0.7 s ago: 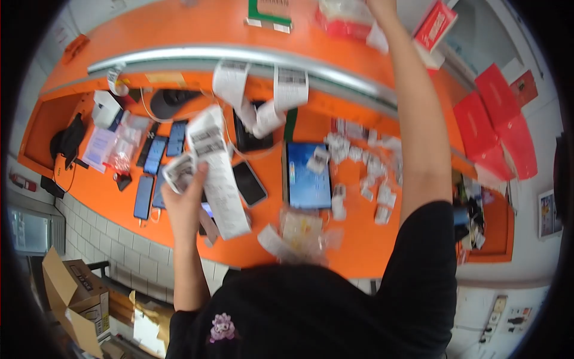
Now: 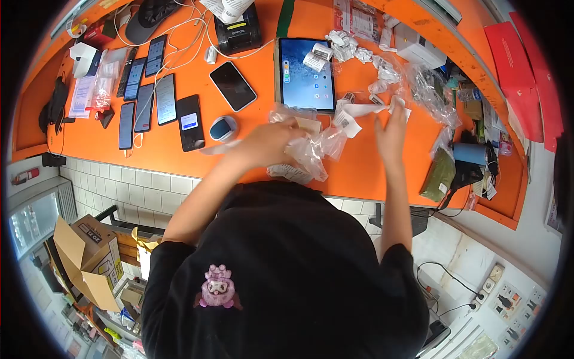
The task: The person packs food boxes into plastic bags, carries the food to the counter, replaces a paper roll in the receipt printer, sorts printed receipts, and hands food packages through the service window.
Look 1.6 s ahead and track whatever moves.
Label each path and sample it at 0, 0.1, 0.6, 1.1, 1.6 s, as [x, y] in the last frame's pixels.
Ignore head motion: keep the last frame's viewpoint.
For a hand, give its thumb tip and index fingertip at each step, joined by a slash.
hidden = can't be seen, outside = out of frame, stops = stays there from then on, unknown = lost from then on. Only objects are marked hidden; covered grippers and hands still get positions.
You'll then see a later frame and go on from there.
long printed receipt: [289, 172] [292, 171] [316, 161] [321, 158] [334, 151]
curled printed receipt: [221, 147] [239, 144] [234, 121] [240, 134] [296, 132]
clear plastic bag: [318, 149] [333, 149] [273, 119] [273, 132] [301, 121]
left hand: [295, 154]/[301, 136] [303, 150]/[307, 133] [279, 133]/[273, 134] [278, 144]/[271, 143] [313, 138]/[301, 141]
right hand: [377, 122]/[385, 101] [345, 150]/[349, 131] [354, 146]/[352, 133] [351, 137]/[347, 127] [361, 122]/[359, 114]

